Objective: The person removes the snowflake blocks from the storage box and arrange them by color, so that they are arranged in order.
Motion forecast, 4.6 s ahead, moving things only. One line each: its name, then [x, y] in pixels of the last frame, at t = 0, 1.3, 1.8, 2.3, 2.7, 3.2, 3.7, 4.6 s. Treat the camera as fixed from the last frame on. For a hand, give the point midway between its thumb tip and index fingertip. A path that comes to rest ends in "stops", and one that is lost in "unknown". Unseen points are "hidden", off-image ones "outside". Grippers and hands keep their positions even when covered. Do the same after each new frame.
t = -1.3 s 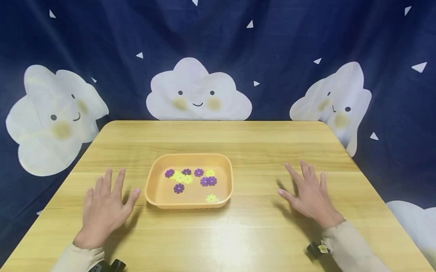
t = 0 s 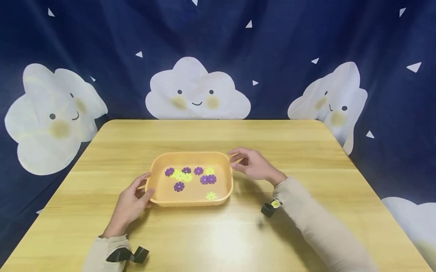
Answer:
right hand: [229, 160] [209, 161] [202, 168] [196, 171] [189, 175] [187, 177] [186, 180] [188, 175]

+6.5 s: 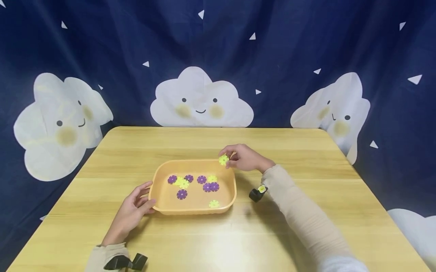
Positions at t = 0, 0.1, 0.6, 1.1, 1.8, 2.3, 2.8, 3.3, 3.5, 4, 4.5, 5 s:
yellow-green snowflake block: [223, 160] [226, 160] [237, 163] [242, 163] [248, 164] [252, 165] stops
left hand: [152, 192] [152, 192] [153, 191] [153, 191] [152, 191] [152, 191] [152, 191] [152, 191] [152, 191] [152, 191] [152, 191] [131, 191]
right hand: [221, 162] [223, 162] [235, 164] [241, 165] [248, 165] [252, 165] [255, 167] [255, 168] [255, 169] [254, 167] [247, 160] [243, 160]

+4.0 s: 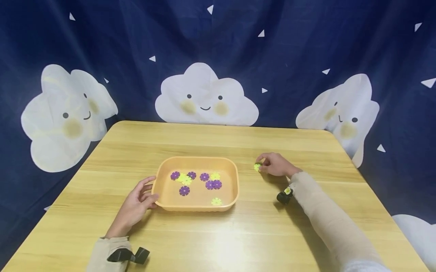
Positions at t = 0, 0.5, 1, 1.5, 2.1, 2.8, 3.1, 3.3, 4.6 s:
left hand: [155, 187] [155, 186] [134, 186] [107, 214] [139, 184] [148, 188] [150, 188] [149, 188] [155, 190]
right hand: [257, 167] [251, 159] [246, 159] [239, 157] [227, 162] [210, 150] [200, 165] [198, 169] [189, 180]

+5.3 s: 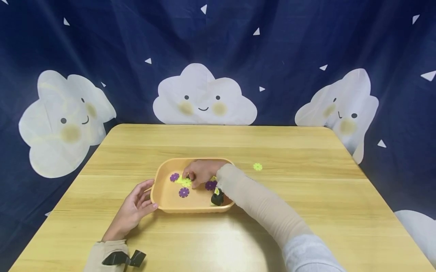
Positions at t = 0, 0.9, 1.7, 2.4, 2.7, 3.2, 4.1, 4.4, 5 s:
yellow-green snowflake block: [187, 183] [189, 184] [192, 176] [202, 164] [209, 161] [226, 156] [247, 159] [252, 159] [259, 162]
right hand: [185, 184] [190, 185] [188, 178] [199, 165] [206, 161] [224, 157] [245, 159] [251, 159] [259, 164]

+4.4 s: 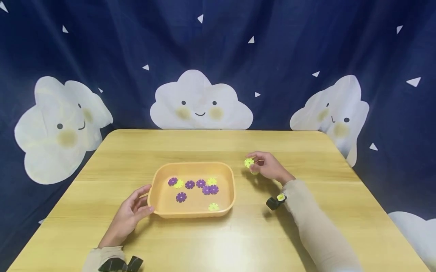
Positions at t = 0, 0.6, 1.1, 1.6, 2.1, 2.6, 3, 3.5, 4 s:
yellow-green snowflake block: [249, 162] [256, 165] [262, 167] [265, 169] [264, 169] [263, 170] [261, 171] hidden hidden
right hand: [248, 162] [255, 167] [261, 168] [264, 169] [263, 171] [262, 171] [256, 170] [247, 166] [235, 164]

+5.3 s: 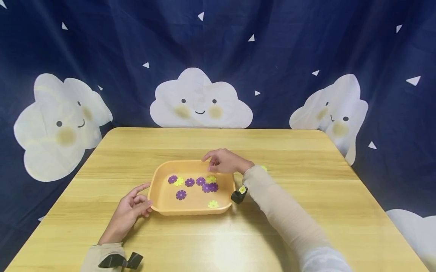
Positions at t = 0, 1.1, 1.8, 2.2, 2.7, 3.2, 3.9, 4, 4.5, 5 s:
yellow-green snowflake block: [179, 181] [179, 181] [180, 184] [184, 187] [184, 187] [184, 187] [185, 185] [186, 185] [192, 179] [200, 172]
right hand: [203, 166] [182, 176] [180, 180] [180, 182] [182, 187] [182, 189] [182, 186] [182, 185] [187, 180] [195, 173]

